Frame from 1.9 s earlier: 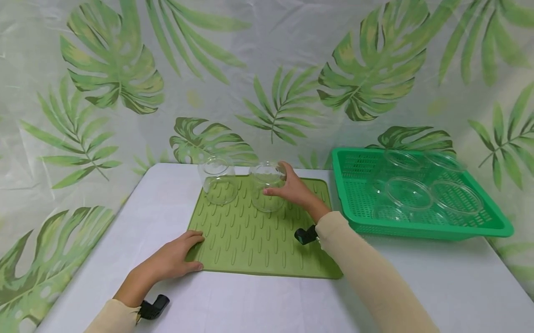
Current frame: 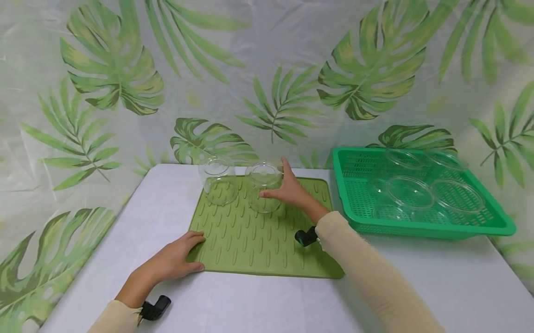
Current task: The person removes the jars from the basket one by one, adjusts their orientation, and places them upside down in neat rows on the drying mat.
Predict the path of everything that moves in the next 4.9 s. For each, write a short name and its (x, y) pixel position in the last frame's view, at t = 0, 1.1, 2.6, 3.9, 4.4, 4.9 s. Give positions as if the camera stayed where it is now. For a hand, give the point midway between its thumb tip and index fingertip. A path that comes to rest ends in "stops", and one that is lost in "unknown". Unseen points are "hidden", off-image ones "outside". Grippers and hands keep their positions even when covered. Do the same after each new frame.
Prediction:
clear plastic jar: (400, 204) (400, 204) (396, 203) (399, 186) (401, 176) (397, 169)
right hand: (274, 172) (370, 168) (408, 193) (412, 173) (415, 163) (409, 155)

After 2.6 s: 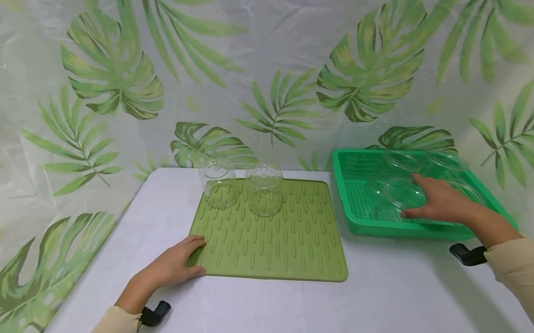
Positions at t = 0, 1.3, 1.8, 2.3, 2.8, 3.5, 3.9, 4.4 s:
clear plastic jar: (397, 204) (400, 187) (401, 177) (397, 170) (359, 167) (304, 194) (298, 199) (302, 200)
right hand: (408, 194) (413, 174) (415, 164) (409, 156) (366, 153) (305, 186) (298, 194) (302, 195)

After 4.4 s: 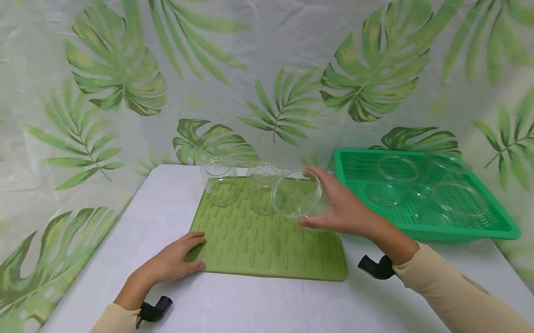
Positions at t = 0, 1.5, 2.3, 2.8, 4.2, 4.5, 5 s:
clear plastic jar: (304, 199) (297, 212) (295, 214) (299, 210) (320, 199) (343, 196) (378, 193)
left hand: (209, 249) (280, 207) (278, 214) (273, 209) (266, 220) (244, 243) (210, 241)
right hand: (303, 194) (285, 213) (286, 218) (317, 206) (346, 194) (367, 190) (397, 190)

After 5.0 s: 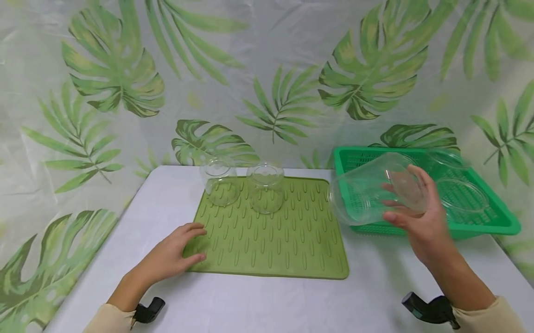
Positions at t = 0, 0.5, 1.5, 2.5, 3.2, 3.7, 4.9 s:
clear plastic jar: (377, 191) (386, 196) (330, 176) (311, 184) (312, 188) stops
left hand: (211, 242) (214, 251) (214, 253) unknown
right hand: (397, 187) (406, 193) (341, 167) (321, 170) (322, 177) (322, 179) (325, 188)

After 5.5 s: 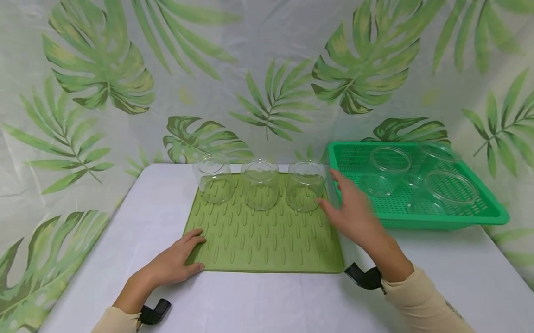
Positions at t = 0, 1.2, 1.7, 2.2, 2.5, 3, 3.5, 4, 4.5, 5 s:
clear plastic jar: (385, 172) (385, 172) (385, 172) (385, 172) (385, 172) (383, 173) (381, 173) (375, 168) (381, 159) (389, 149)
right hand: (328, 184) (416, 173) (415, 158) (402, 158) (398, 158) (394, 162) (391, 163) (385, 152) (389, 141) (394, 136)

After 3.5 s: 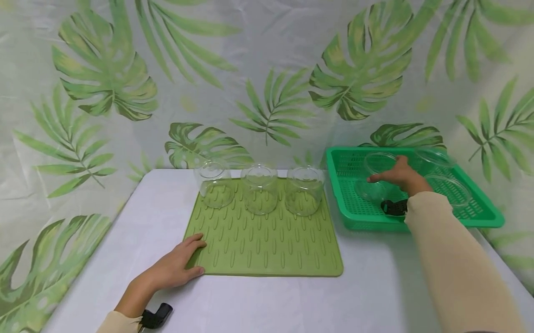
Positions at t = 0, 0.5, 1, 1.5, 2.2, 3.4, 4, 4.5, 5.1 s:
clear plastic jar: (377, 177) (371, 172) (376, 163) (384, 153) (377, 163) (335, 179) (314, 193) (301, 201) (288, 208)
left hand: (211, 254) (210, 254) (210, 254) (210, 253) (210, 254) (210, 254) (209, 253) (224, 239) (245, 213)
right hand: (387, 167) (381, 156) (385, 146) (389, 140) (382, 163) (335, 178) (312, 192) (293, 201) (273, 213)

